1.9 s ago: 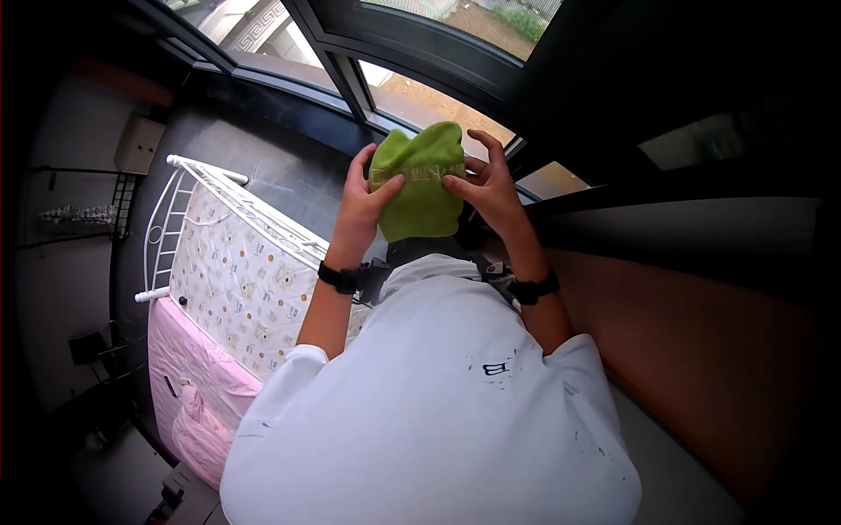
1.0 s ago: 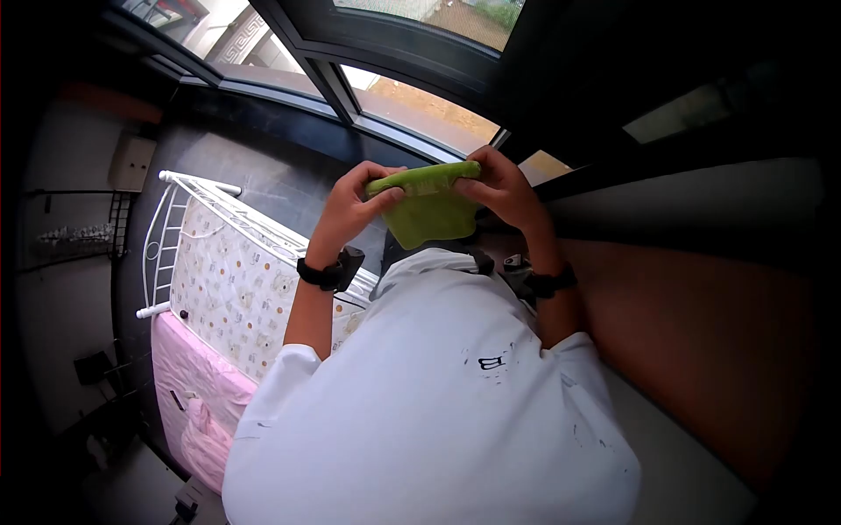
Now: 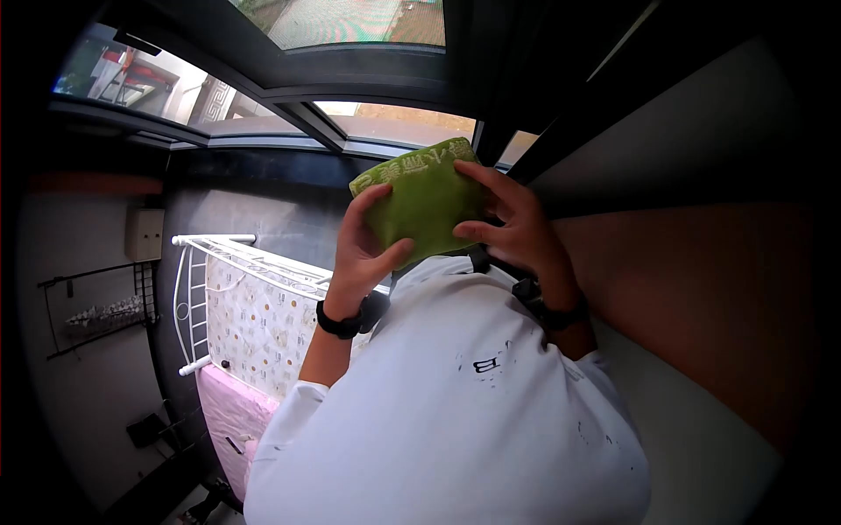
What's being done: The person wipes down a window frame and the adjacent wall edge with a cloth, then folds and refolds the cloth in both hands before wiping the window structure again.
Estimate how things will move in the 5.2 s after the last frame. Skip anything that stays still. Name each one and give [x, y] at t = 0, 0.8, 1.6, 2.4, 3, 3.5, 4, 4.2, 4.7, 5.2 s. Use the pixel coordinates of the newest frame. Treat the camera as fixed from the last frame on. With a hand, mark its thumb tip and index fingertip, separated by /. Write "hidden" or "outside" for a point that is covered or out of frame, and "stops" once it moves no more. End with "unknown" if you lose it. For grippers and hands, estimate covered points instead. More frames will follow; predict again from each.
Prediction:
green cloth: [420, 199] [447, 205] [545, 194] [611, 158] [638, 149] [619, 133] [591, 123] [576, 138] [609, 145] [625, 156]
left hand: [407, 236]/[388, 187] [410, 232]/[408, 194] [502, 226]/[492, 212] [555, 180]/[577, 126] [596, 231]/[630, 212] [565, 193]/[563, 103] [547, 165]/[532, 122] [532, 173]/[528, 137] [570, 196]/[564, 142] [596, 200]/[596, 142]
right hand: [459, 225]/[457, 167] [503, 230]/[500, 197] [563, 222]/[600, 191] [625, 183]/[668, 163] [638, 147]/[679, 130] [615, 165]/[682, 121] [599, 141]/[654, 115] [590, 151]/[634, 120] [633, 149]/[664, 122] [667, 136]/[677, 103]

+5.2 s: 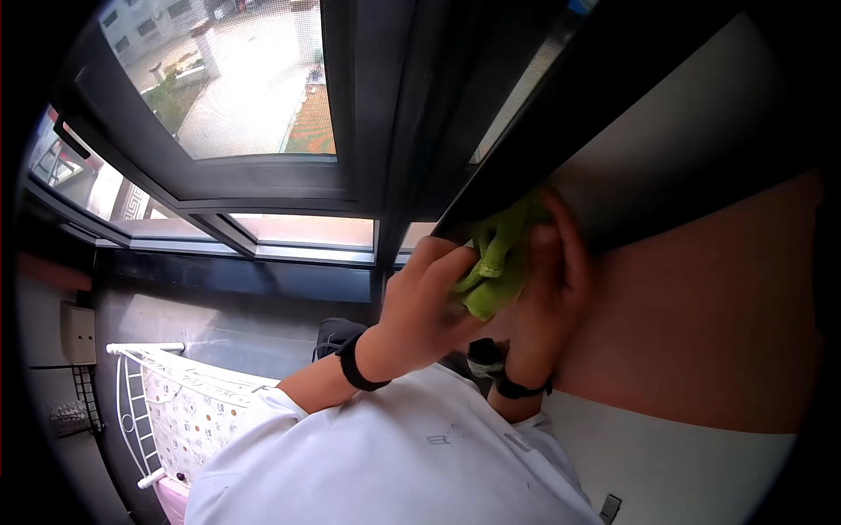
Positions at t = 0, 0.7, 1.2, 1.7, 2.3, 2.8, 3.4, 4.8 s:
green cloth: [499, 257] [474, 259] [444, 273] [437, 272] [509, 283] [480, 313] [278, 291] [242, 221]
left hand: [483, 296]/[471, 253] [471, 290]/[464, 261] [441, 299]/[437, 282] [426, 295]/[427, 281] [475, 321]/[495, 305] [451, 364]/[461, 365] [294, 353]/[296, 344] [231, 235]/[233, 199]
right hand: [535, 229]/[544, 195] [511, 221]/[510, 203] [465, 248]/[463, 235] [459, 251]/[462, 239] [539, 289]/[543, 268] [479, 332]/[514, 267] [282, 254]/[281, 252] [248, 238]/[261, 205]

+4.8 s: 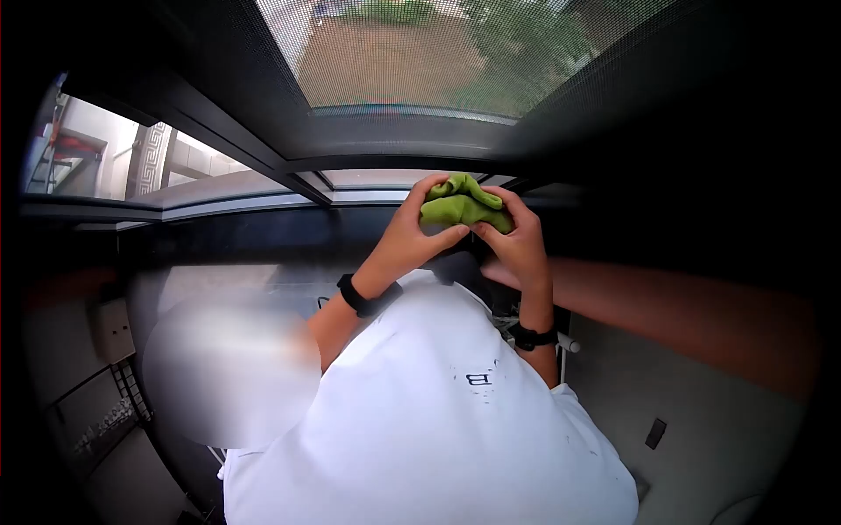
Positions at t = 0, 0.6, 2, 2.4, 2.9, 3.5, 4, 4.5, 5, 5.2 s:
green cloth: [464, 206] [413, 180] [603, 121] [607, 123] [608, 138] [383, 111] [232, 119] [275, 114] [302, 107] [287, 107]
dark window lever handle: [112, 104] [112, 104] [112, 104] [112, 104] [112, 104] [112, 104] [109, 91] [100, 93] [90, 105] [94, 109]
left hand: [461, 225]/[446, 179] [399, 176]/[389, 164] [585, 142]/[573, 121] [580, 145]/[575, 121] [593, 159]/[584, 132] [340, 138]/[316, 106] [147, 113]/[168, 106] [160, 93]/[200, 85] [170, 78]/[211, 63] [191, 65]/[220, 69]
right hand: [473, 225]/[482, 188] [436, 173]/[450, 153] [620, 126]/[649, 125] [626, 132]/[653, 123] [639, 134]/[663, 119] [404, 132]/[431, 98] [245, 148]/[273, 106] [281, 154]/[322, 104] [312, 156]/[356, 111] [291, 148]/[332, 110]

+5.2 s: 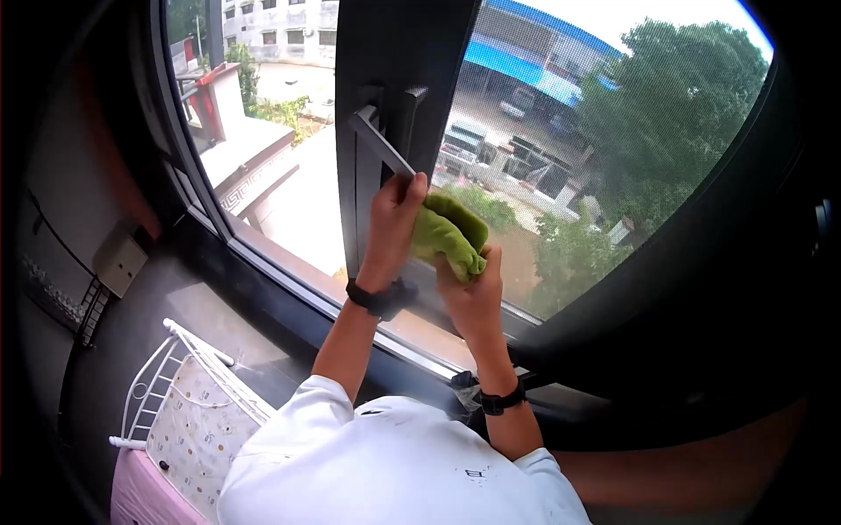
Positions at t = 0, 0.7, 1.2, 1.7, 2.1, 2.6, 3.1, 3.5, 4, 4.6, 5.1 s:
green cloth: [448, 235] [404, 226] [456, 292] [507, 338] [566, 343] [585, 330] [598, 322] [588, 317] [556, 331] [586, 297] [578, 319]
dark window lever handle: [384, 147] [363, 151] stops
left hand: [420, 177]/[423, 190] [376, 189]/[366, 187] [432, 276]/[431, 277] [511, 330]/[498, 324] [565, 339]/[565, 339] [578, 339]/[575, 328] [587, 320]/[586, 291] [580, 315]/[580, 296] [550, 329]/[548, 318] [579, 309]/[574, 283] [563, 330]/[567, 301]
right hand: [440, 256]/[466, 251] [402, 248]/[419, 244] [470, 299]/[472, 303] [518, 345]/[517, 348] [577, 343]/[576, 347] [596, 333]/[597, 335] [613, 338]/[628, 329] [602, 328]/[612, 321] [570, 344]/[579, 339] [597, 309]/[606, 294] [585, 332]/[593, 329]

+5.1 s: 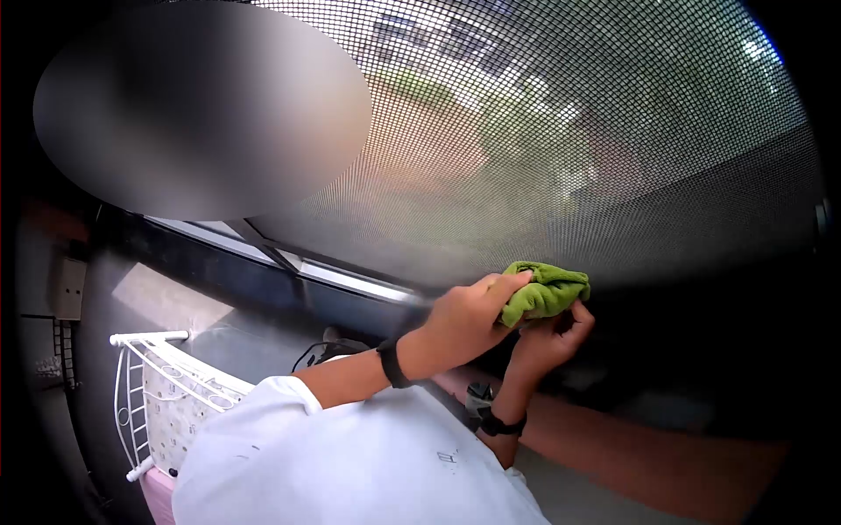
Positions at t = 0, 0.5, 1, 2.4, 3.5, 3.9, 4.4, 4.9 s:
green cloth: [541, 291] [379, 229] [329, 193] [343, 253] [392, 271] stops
left hand: [518, 315]/[525, 273] [370, 283]/[334, 211] [354, 250]/[338, 220] [335, 277]/[320, 250] [378, 283]/[385, 273] [371, 267]/[378, 265] [366, 262]/[377, 270] [379, 273]/[378, 268]
right hand: [551, 301]/[565, 298] [425, 257]/[433, 236] [291, 225]/[287, 196] [364, 276]/[376, 267] [420, 288]/[419, 278] [417, 283]/[423, 280] [434, 278]/[427, 283] [418, 283]/[422, 280]

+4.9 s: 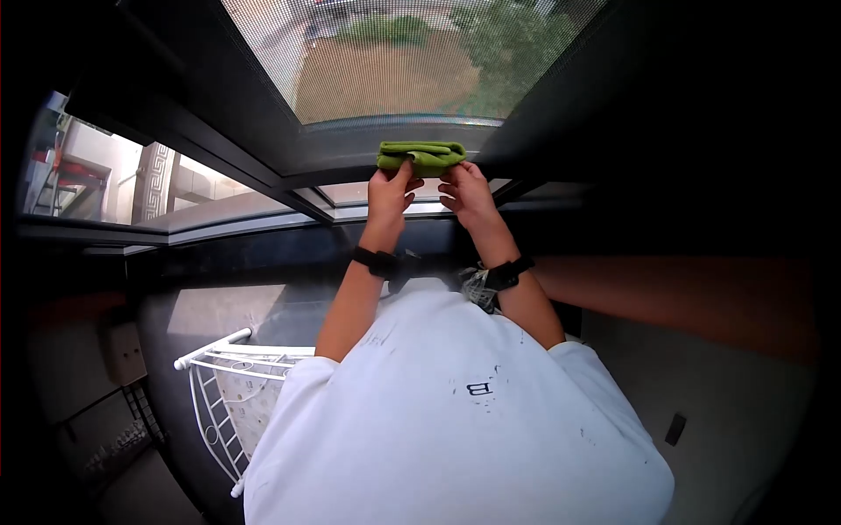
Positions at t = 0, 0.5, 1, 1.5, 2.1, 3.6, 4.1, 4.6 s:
green cloth: [420, 157] [423, 158] [424, 161] [429, 160] [446, 192] [539, 161] [565, 139] [536, 149]
left hand: [408, 164]/[406, 163] [412, 161]/[413, 159] [401, 171]/[413, 183] [400, 156]/[403, 154] [432, 214]/[430, 169] [517, 175]/[501, 141] [545, 145]/[530, 131] [521, 155]/[511, 142]
right hand: [448, 165]/[451, 165] [447, 164]/[448, 161] [463, 157]/[456, 163] [449, 167]/[439, 168] [456, 188]/[451, 165] [561, 172]/[554, 153] [591, 138]/[601, 133] [557, 143]/[572, 147]

